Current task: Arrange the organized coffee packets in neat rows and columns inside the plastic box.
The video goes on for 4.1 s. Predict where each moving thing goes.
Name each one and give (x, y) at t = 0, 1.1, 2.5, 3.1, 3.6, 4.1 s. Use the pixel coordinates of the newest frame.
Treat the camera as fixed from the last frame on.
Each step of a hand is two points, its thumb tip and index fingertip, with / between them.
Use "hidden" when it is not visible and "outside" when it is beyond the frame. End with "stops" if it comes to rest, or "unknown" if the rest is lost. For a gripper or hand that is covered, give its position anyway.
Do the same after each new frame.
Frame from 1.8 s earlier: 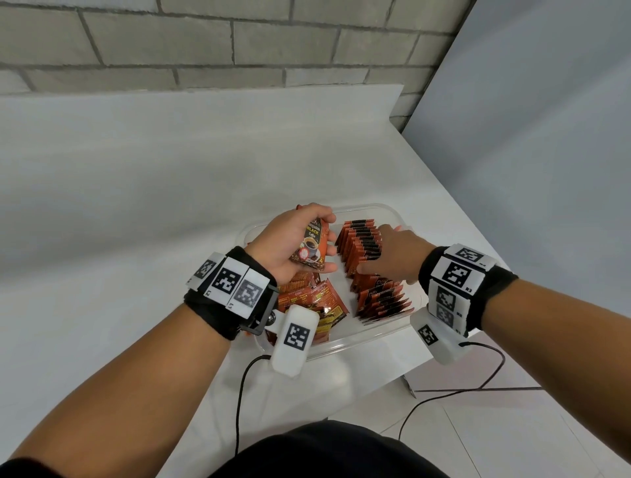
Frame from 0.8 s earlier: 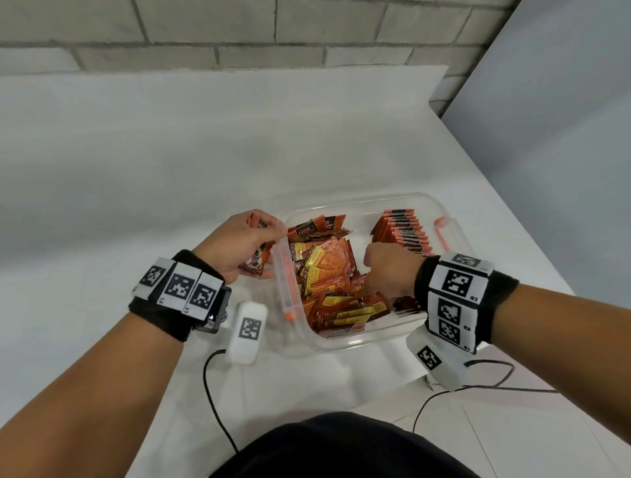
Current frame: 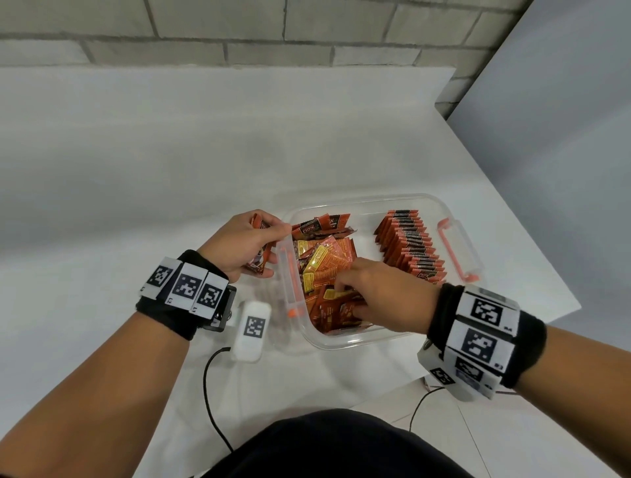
stack of orange coffee packets: (258, 251) (258, 255) (347, 244) (347, 253) (249, 244) (249, 245)
pile of loose orange coffee packets: (326, 276) (329, 279) (347, 312) (347, 312) (333, 276) (329, 276)
left hand: (294, 223)/(287, 227) (293, 222)/(285, 234) (386, 267)/(378, 228) (351, 273)/(375, 239) (252, 259)/(280, 209) (254, 259)/(282, 211)
right hand: (352, 309)/(332, 292) (354, 321)/(335, 298) (381, 253)/(364, 240) (346, 252)/(342, 191) (353, 223)/(363, 242) (348, 235)/(364, 250)

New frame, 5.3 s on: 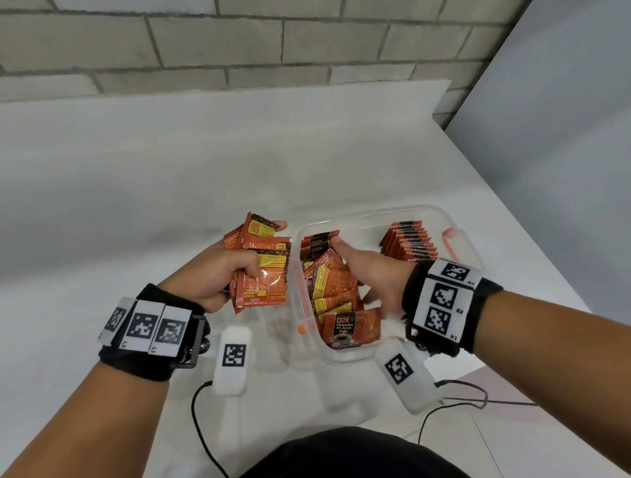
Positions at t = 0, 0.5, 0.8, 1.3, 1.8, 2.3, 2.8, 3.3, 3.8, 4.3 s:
stack of orange coffee packets: (258, 262) (258, 262) (284, 230) (378, 238) (393, 250) (381, 249) (384, 261) (382, 239) (393, 243) (400, 260)
pile of loose orange coffee packets: (333, 293) (334, 291) (356, 317) stops
left hand: (263, 275)/(290, 228) (263, 274)/(291, 227) (293, 248)/(315, 189) (392, 243)/(405, 225) (413, 269)/(425, 246) (392, 255)/(410, 233) (408, 259)/(413, 246) (393, 246)/(401, 229) (403, 251)/(402, 229) (405, 261)/(408, 252)
right hand: (333, 233)/(345, 263) (336, 238)/(342, 268) (366, 208)/(356, 217) (423, 244)/(416, 226) (442, 243)/(434, 230) (450, 233)/(441, 217) (434, 254)/(424, 237) (426, 249)/(415, 236) (423, 252)/(412, 235) (427, 254)/(412, 239)

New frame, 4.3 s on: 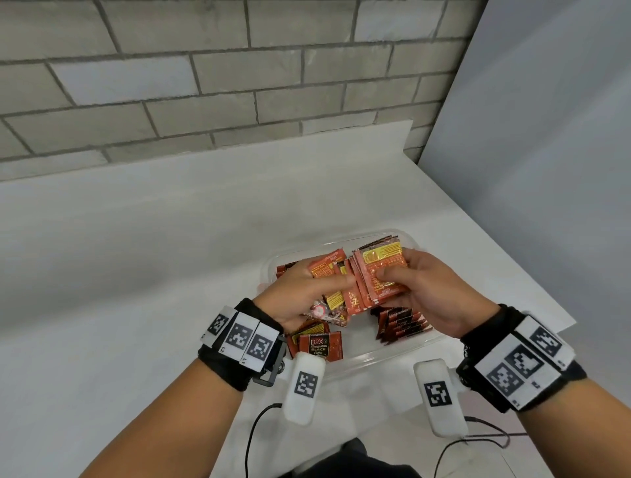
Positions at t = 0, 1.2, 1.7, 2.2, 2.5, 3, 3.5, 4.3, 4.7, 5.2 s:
stack of orange coffee packets: (353, 278) (347, 272) (355, 270) (356, 270) (346, 270) (325, 260) (315, 254) (268, 251) stops
orange and black coffee packet: hidden hidden hidden hidden hidden (356, 225) (335, 258) (335, 259) (335, 264) (329, 266)
left hand: (354, 278)/(360, 270) (359, 268)/(369, 255) (366, 251)/(383, 249) (365, 238)/(383, 242) (354, 271)/(368, 262) (332, 237)/(345, 245) (333, 258)/(345, 241) (277, 237)/(284, 236) stops
right hand: (375, 270)/(363, 258) (345, 280)/(359, 208) (341, 313)/(343, 208) (339, 307)/(339, 214) (324, 304)/(336, 217) (364, 235)/(376, 231) (340, 249)/(331, 225) (349, 249)/(346, 249) (351, 249)/(347, 255) (347, 243)/(345, 251)

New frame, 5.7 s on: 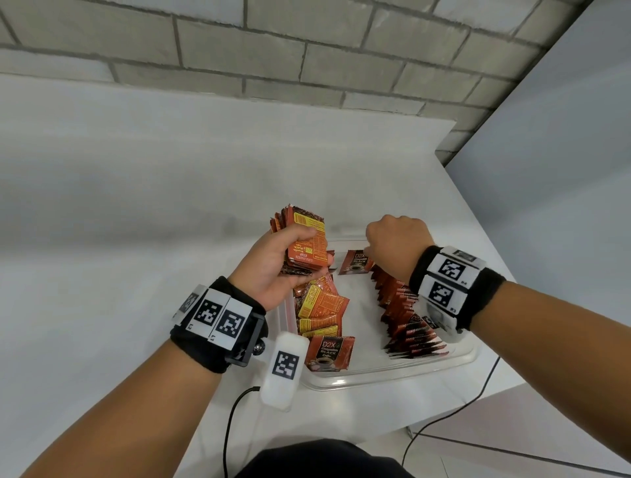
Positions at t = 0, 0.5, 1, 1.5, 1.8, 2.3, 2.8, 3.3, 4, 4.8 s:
stack of orange coffee packets: (303, 239) (345, 258) (342, 248) (324, 234) (314, 242) (305, 242) (303, 242) (310, 248) (350, 265) (311, 240)
orange and black coffee packet: hidden (367, 265) (385, 266) (395, 265) (366, 267) (359, 265) (360, 266) stops
left hand: (318, 229)/(324, 228) (366, 252)/(375, 233) (367, 256)/(377, 227) (351, 225)/(347, 216) (337, 232)/(337, 226) (326, 230)/(328, 226) (324, 230)/(325, 221) (327, 241)/(331, 238) (390, 250)/(380, 236) (335, 223)/(327, 213)
right hand: (376, 241)/(386, 249) (368, 259)/(367, 221) (381, 299)/(382, 277) (396, 252)/(393, 248) (378, 256)/(374, 253) (374, 256)/(368, 254) (381, 246)/(382, 252) (375, 238)/(380, 239) (385, 275)/(397, 269) (387, 253)/(384, 249)

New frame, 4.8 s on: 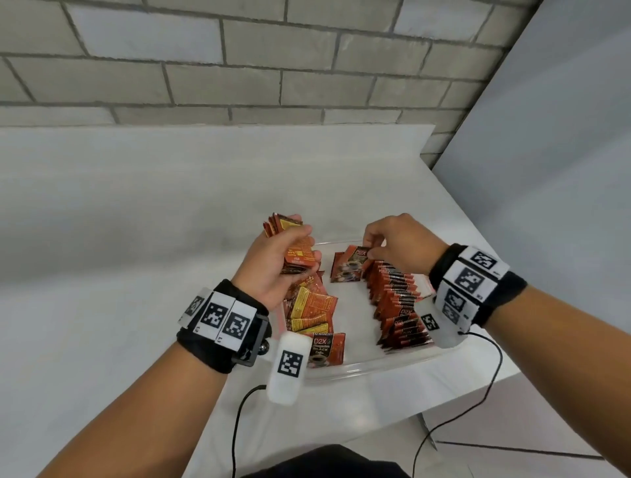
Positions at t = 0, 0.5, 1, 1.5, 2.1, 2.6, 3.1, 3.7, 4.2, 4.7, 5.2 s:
stack of orange coffee packets: (293, 243) (282, 246) (286, 247) (289, 249) (328, 267) (321, 265) (322, 269) (287, 263) (284, 264) (285, 264) (290, 264)
orange and black coffee packet: hidden hidden hidden hidden (343, 272) (353, 266) (358, 275) (345, 267) stops
left hand: (312, 226)/(306, 217) (298, 228)/(298, 225) (303, 229)/(300, 225) (304, 230)/(303, 226) (353, 265)/(358, 247) (346, 261)/(358, 244) (354, 268)/(354, 249) (307, 247)/(309, 249) (303, 249)/(308, 251) (303, 250)/(310, 253) (301, 246)/(306, 249)
right hand: (369, 251)/(366, 248) (363, 258)/(363, 259) (365, 253)/(366, 257) (363, 254)/(363, 253) (349, 266)/(340, 233) (360, 299)/(364, 285) (365, 264)/(356, 250) (364, 265)/(362, 266) (368, 257)/(365, 261) (363, 258)/(363, 258) (364, 253)/(369, 250)

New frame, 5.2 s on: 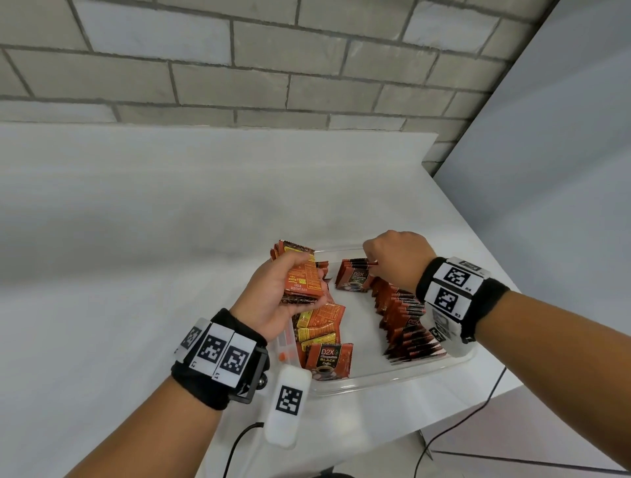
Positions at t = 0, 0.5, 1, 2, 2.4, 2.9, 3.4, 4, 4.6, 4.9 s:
stack of orange coffee packets: (300, 272) (351, 286) (355, 282) (293, 272) (293, 272) (294, 272) (293, 273) (334, 280) (343, 272) (344, 278)
orange and black coffee packet: hidden (375, 286) (392, 292) (350, 275) (350, 276) (353, 276) (354, 276) (374, 280) hidden hidden
orange and black coffee packet: hidden hidden hidden hidden hidden hidden hidden (342, 284) (377, 277) (375, 286)
left hand: (312, 254)/(317, 257) (381, 279)/(387, 270) (383, 288)/(393, 264) (310, 251)/(313, 243) (309, 252)/(313, 243) (311, 253)/(315, 246) (312, 255)/(314, 254) (346, 267)/(352, 255) (373, 265)/(376, 259) (362, 283)/(375, 263)
right hand: (371, 262)/(376, 258) (376, 289)/(377, 253) (401, 288)/(398, 268) (373, 273)/(373, 271) (369, 272)/(374, 269) (368, 283)/(376, 269) (364, 271)/(374, 264) (374, 248)/(379, 240) (381, 305)/(393, 295) (394, 271)/(390, 251)

